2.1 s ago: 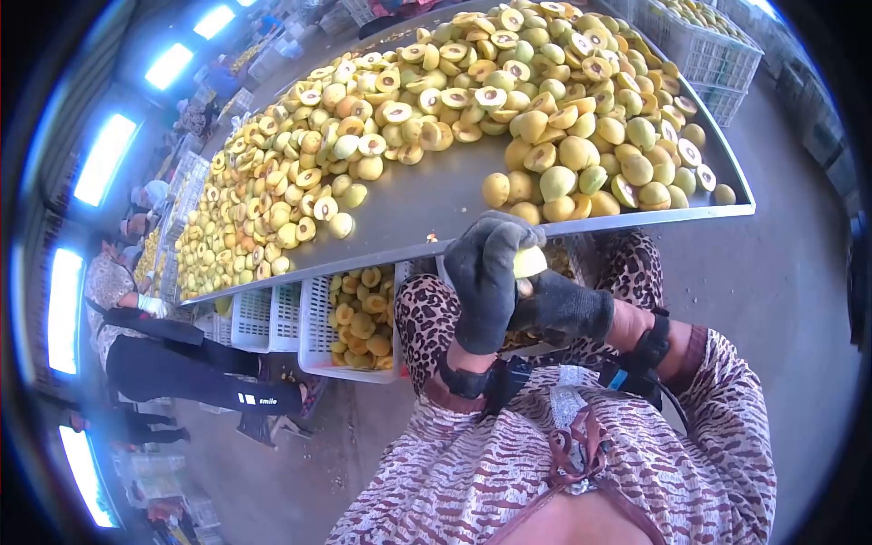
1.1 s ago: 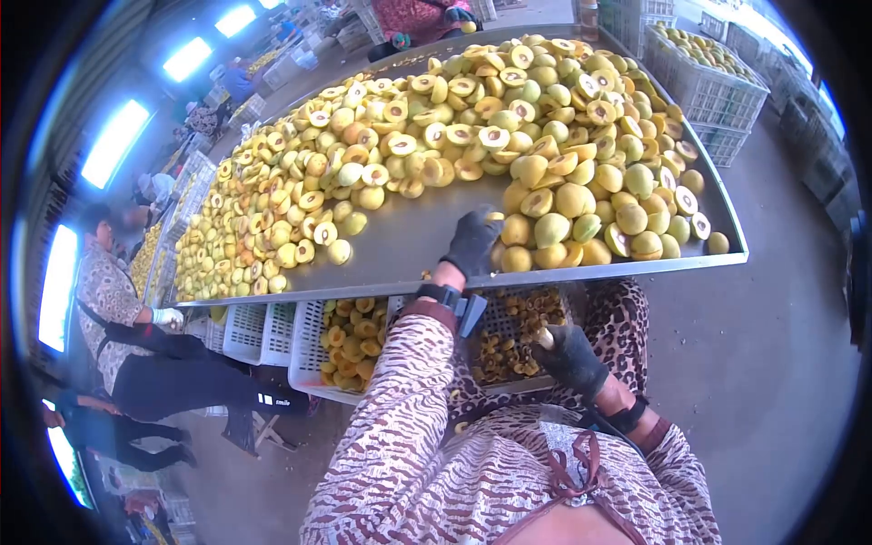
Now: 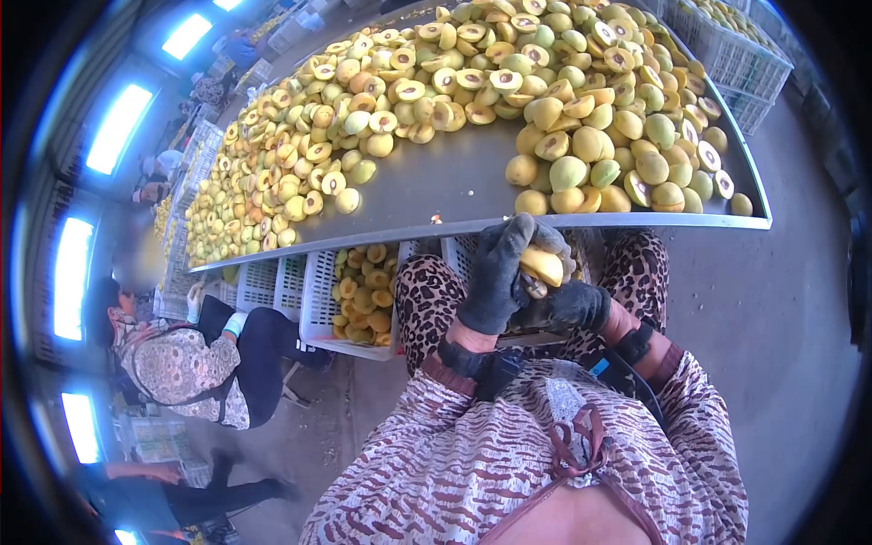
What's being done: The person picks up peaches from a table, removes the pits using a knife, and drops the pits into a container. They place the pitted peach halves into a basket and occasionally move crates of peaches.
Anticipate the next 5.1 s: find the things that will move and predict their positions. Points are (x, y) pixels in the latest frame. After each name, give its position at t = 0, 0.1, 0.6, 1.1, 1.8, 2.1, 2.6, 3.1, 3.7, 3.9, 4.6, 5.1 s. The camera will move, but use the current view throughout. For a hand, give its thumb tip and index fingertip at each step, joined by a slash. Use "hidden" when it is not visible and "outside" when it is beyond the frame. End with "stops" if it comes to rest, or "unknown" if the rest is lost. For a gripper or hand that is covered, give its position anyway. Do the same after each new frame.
wooden-handled pitting knife: (534, 286) (524, 290) (547, 272) (551, 243) (557, 239) (553, 249) (544, 266) (536, 304) (543, 297) (569, 290) (537, 241) (536, 237)
yellow peach half: (541, 264) (522, 259) hidden hidden hidden hidden hidden hidden hidden hidden hidden hidden
yellow peach half: (522, 170) (522, 170) (522, 170) (532, 166) (559, 205) (554, 218) (554, 247) (559, 286) hidden hidden hidden hidden
yellow-green peach half: (552, 146) (552, 146) (552, 146) (552, 146) (552, 146) (552, 146) (552, 146) (552, 146) (552, 146) (549, 143) (524, 223) (526, 218)
left hand: (517, 219)/(551, 247) (485, 217)/(532, 240) (513, 175)/(497, 155) (534, 179)/(519, 155) (524, 204)/(542, 192) (519, 215)/(539, 194) (522, 221)/(549, 229) (520, 238)/(550, 269) (489, 139)/(491, 151) (551, 136)/(530, 140) (501, 214)/(512, 203) (494, 196)/(523, 200)
right hand: (524, 324)/(514, 315) (517, 322)/(511, 314) (533, 299)/(538, 304) (532, 266)/(530, 267) (542, 251)/(537, 255) (527, 266)/(528, 263) (524, 273)/(525, 271) (515, 334)/(500, 305) (547, 310)/(553, 306) (567, 300)/(570, 301) (524, 254)/(520, 248) (510, 248)/(511, 237)

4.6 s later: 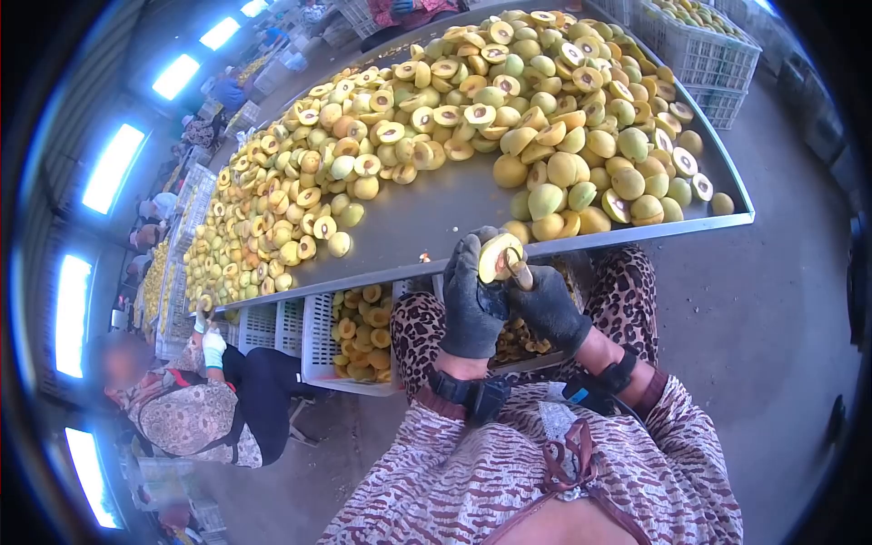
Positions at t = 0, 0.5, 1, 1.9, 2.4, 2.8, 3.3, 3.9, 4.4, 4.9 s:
wooden-handled pitting knife: (519, 271) (517, 268) (530, 263) (530, 313) (513, 309) (520, 315) (534, 307) (549, 299) (524, 283) (504, 280)
yellow-green peach half: (500, 258) (500, 254) (492, 257) (500, 308) (481, 289) (509, 298) hidden hidden hidden hidden
yellow peach half with pit: (515, 232) (515, 232) (515, 232) (515, 232) (515, 232) (515, 232) (515, 232) (502, 245) (487, 260) (465, 262)
left hand: (480, 250)/(491, 237) (471, 235)/(500, 234) (473, 248)/(501, 227) (485, 267)/(515, 288) (449, 275)/(491, 264) (484, 250)/(524, 274) (353, 275)/(339, 272) (495, 216)/(487, 212) (482, 259)/(484, 233) (431, 269)/(466, 249)
right hand: (507, 285)/(504, 280) (493, 280)/(493, 270) (510, 290)/(509, 293) (532, 328)/(528, 315) (492, 332)/(483, 324) (496, 333)/(484, 302) (534, 333)/(535, 327) (533, 320)/(542, 324) (507, 309)/(511, 308) (493, 297)/(500, 296)

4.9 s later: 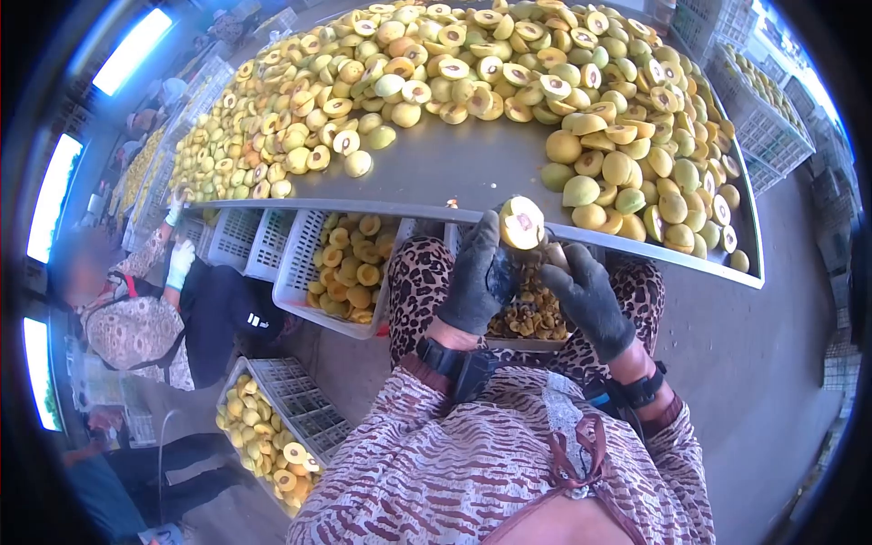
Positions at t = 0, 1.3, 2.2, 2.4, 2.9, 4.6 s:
wooden-handled pitting knife: (555, 255) hidden (470, 202) (488, 207) hidden hidden
yellow peach half with pit: (520, 222) (481, 183) stops
left hand: (488, 218)/(525, 210) (294, 301)/(300, 291) (311, 480)/(316, 485) (318, 486)/(320, 479) (337, 481)/(332, 483) (297, 470)/(301, 459)
right hand: (539, 269)/(543, 269) (495, 181)/(499, 152) (459, 225)/(470, 212) (486, 226)/(480, 217) (512, 239)/(513, 215) (517, 243)/(508, 234)

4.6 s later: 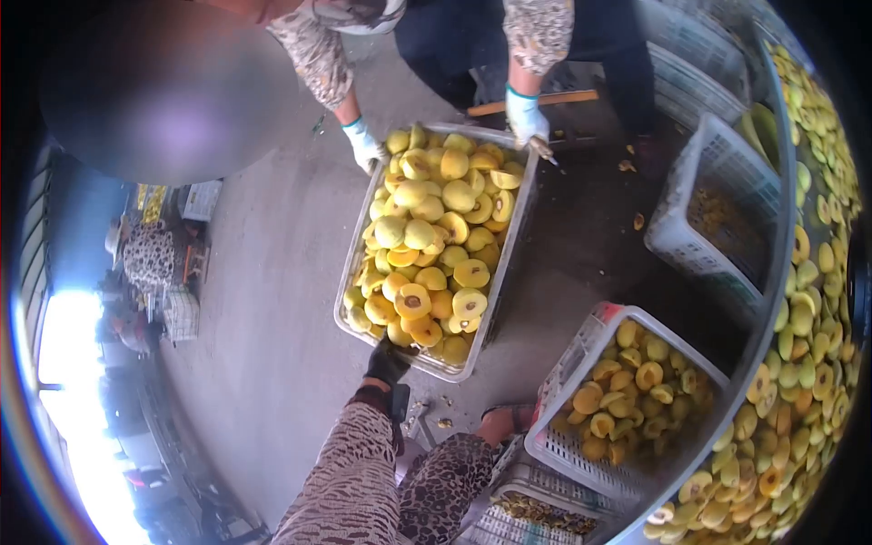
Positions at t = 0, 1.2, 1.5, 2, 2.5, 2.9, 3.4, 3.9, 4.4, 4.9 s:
gray-white plastic crate: (436, 245) (676, 229) (773, 254) hidden hidden hidden hidden hidden hidden hidden
white plastic basket with red marks: (627, 402) (627, 402) (627, 402) (627, 402) (561, 372) (552, 369) (567, 378) (604, 429) (573, 493) (573, 493)
left hand: (384, 326)/(400, 320) outside unknown
right hand: outside/(562, 544) outside outside outside outside outside outside outside outside unknown

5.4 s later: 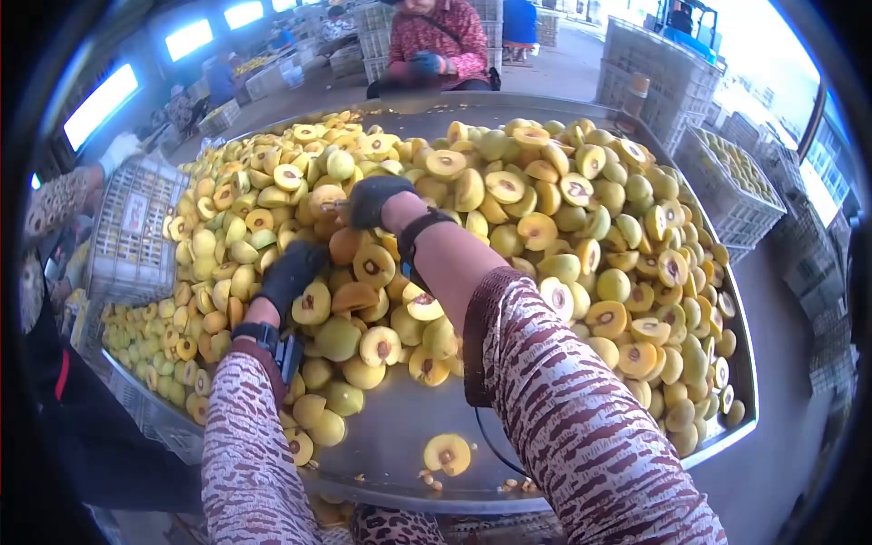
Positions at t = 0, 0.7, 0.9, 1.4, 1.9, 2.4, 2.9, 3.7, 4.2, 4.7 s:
wooden-handled pitting knife: (489, 206) (622, 216) (617, 237) (604, 285) (608, 397) (598, 467) (583, 491) (586, 496) (619, 512) (574, 529)
yellow peach half: hidden hidden hidden hidden hidden hidden hidden (502, 361) (495, 399) outside
left hand: (318, 256)/(313, 253) (432, 259)/(421, 258) (550, 242)/(529, 198) (581, 321)/(553, 294) (561, 461)/(564, 438) (579, 490)/(576, 466) (446, 435)/(407, 399) (516, 358)/(478, 339) (509, 425)/(490, 389) outside/(537, 529)
right hand: (354, 219)/(362, 210) (606, 241)/(606, 220) (630, 242)/(627, 210) (606, 304)/(613, 290) (595, 412)/(600, 394) (593, 468)/(599, 459) (591, 486)/(601, 465) (591, 483)/(608, 470) (613, 502)/(625, 493) outside/(570, 533)

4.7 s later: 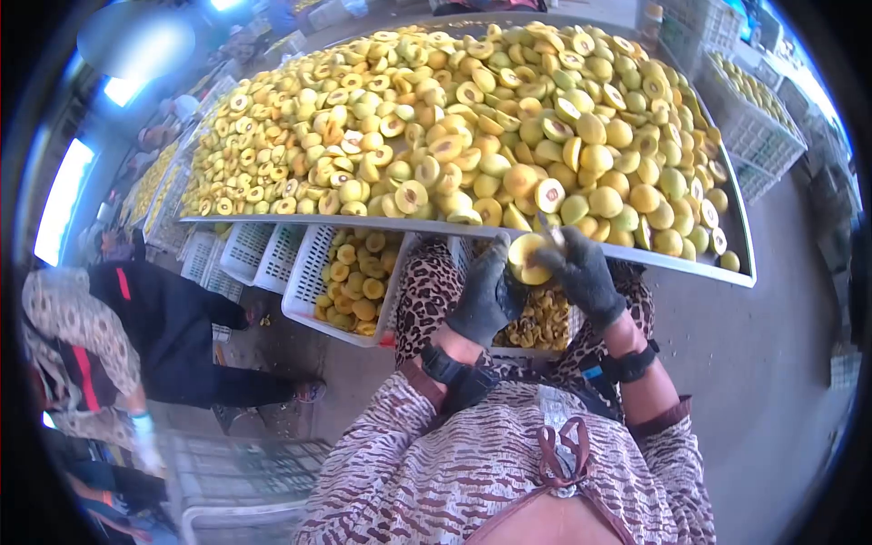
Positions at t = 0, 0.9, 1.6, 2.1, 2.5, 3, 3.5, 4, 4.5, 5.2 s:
wooden-handled pitting knife: (552, 234) (541, 271) (527, 273) (537, 296) (546, 290) (534, 291) (521, 257) (521, 277) (530, 296) (526, 296)
yellow peach half: (530, 258) (529, 252) (522, 247) (538, 265) (391, 246) hidden hidden hidden hidden hidden
yellow peach half: (410, 196) (410, 196) (410, 196) (410, 196) (410, 196) (413, 194) (494, 237) (498, 260) (510, 289) (527, 267)
left hand: (514, 252)/(524, 236) (494, 222)/(526, 222) (490, 207)/(521, 224) (520, 227)/(538, 241) (372, 219)/(384, 221) (430, 190)/(417, 184) (470, 224)/(493, 210) (464, 228)/(507, 235) (480, 244)/(519, 265) (496, 228)/(532, 244)
right hand: (550, 248)/(552, 251) (529, 283)/(533, 280) (515, 292)/(511, 273) (529, 334)/(517, 327) (523, 317)/(521, 318) (522, 310)/(528, 311) (506, 266)/(506, 269) (521, 289)/(525, 291) (533, 305)/(535, 307) (501, 307)/(497, 290)

